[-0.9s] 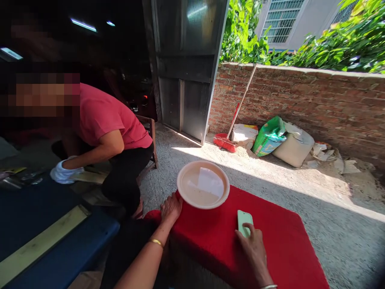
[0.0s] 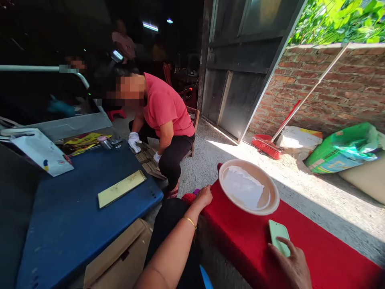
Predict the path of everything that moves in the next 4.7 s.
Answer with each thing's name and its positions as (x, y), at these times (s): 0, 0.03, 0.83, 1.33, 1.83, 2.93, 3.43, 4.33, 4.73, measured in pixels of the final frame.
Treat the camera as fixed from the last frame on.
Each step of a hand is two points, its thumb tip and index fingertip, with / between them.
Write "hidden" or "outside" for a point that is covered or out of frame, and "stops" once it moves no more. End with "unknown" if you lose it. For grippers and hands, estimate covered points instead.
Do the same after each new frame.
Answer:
light green scrub brush: hidden hidden (217, 233) (214, 235) hidden outside (348, 280) outside (289, 214)

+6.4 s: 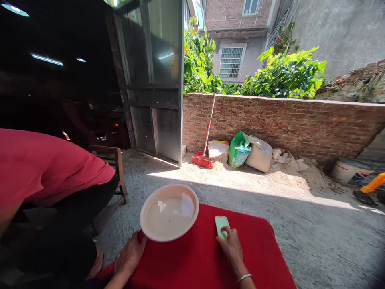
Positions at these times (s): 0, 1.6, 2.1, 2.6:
light green scrub brush: (223, 227) (256, 249) (211, 261) (274, 258)
right hand: (222, 238)/(221, 232) (253, 263)/(253, 250) (215, 286)/(210, 264) (270, 264)/(273, 260)

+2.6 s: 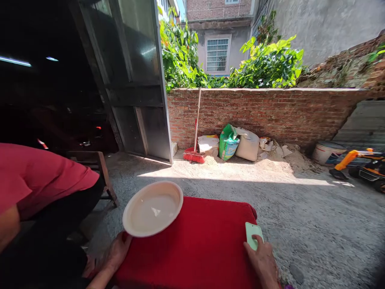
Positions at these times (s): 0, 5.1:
light green scrub brush: (254, 235) (247, 255)
left hand: (130, 231)/(128, 233) (166, 256)/(171, 259)
right hand: (250, 241)/(254, 237) (240, 260)/(245, 262)

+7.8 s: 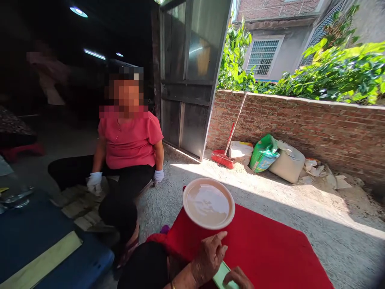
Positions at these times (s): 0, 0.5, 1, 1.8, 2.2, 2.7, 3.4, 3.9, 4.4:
light green scrub brush: hidden (319, 280) (301, 277) (272, 273) (286, 250) (306, 249) (310, 234) (248, 209) (303, 242)
left hand: (226, 245)/(228, 233) outside/(239, 257) outside/(237, 266) outside/(238, 267) outside/(237, 268) outside/(238, 270) (228, 275)/(239, 270) unknown

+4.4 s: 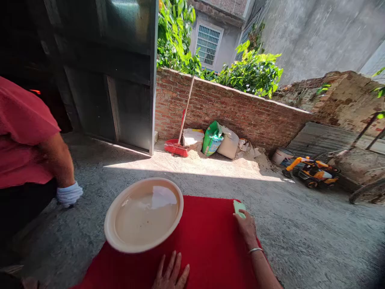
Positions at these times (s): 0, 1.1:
light green scrub brush: (240, 210) (251, 222)
left hand: (182, 279)/(189, 266) outside/(191, 263)
right hand: (236, 213)/(238, 211) (244, 220)/(245, 223)

